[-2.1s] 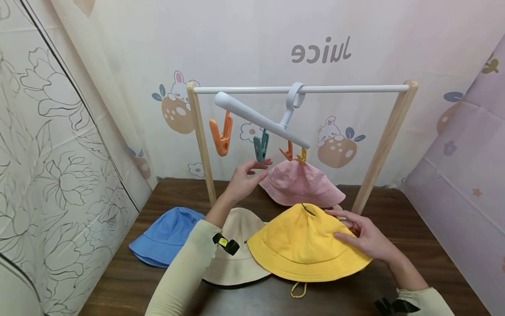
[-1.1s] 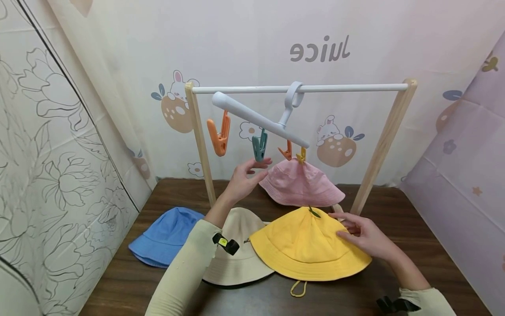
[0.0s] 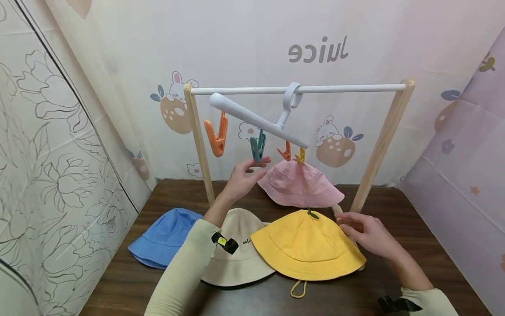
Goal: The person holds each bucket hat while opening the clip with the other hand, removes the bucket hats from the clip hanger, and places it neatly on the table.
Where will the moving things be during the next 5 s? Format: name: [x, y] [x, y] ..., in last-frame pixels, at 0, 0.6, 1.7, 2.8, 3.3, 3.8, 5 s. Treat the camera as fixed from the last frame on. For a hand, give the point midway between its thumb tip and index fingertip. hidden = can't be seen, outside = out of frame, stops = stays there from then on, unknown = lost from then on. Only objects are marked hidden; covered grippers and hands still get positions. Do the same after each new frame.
left hand: [275, 165] [276, 164] [283, 162] [288, 158] [291, 159] [292, 160] [296, 163]
right hand: [346, 225] [347, 213] [335, 194] [325, 179] [325, 177] [324, 176] [319, 177]

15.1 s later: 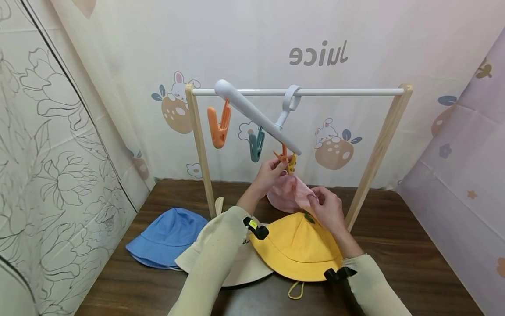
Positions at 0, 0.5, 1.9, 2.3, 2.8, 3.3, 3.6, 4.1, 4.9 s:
white clip hanger with colored clips: [269, 126] [268, 127] [285, 134] stops
left hand: [298, 159] [301, 160] [300, 166] [295, 169] [290, 172] [285, 174] [281, 175] [277, 178] [268, 184]
right hand: [318, 195] [318, 195] [318, 195] [317, 194] [318, 193] [321, 191] [323, 190] [326, 189] [337, 187]

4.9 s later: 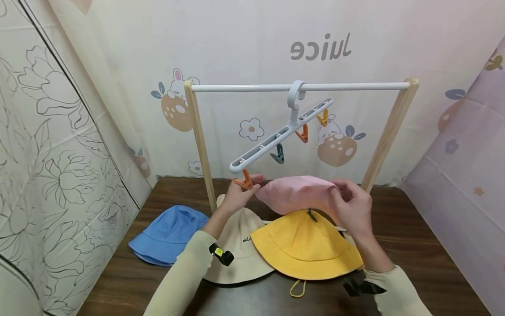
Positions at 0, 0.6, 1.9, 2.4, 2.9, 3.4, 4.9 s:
pink bucket hat: [302, 195] [310, 197] [322, 207] [336, 217] [354, 223] [360, 225] [392, 250]
left hand: [269, 182] [266, 185] [259, 197] [253, 198] [247, 199] [243, 202] [222, 203]
right hand: [339, 185] [345, 183] [364, 193] [376, 200] [395, 205] [400, 207] [438, 230]

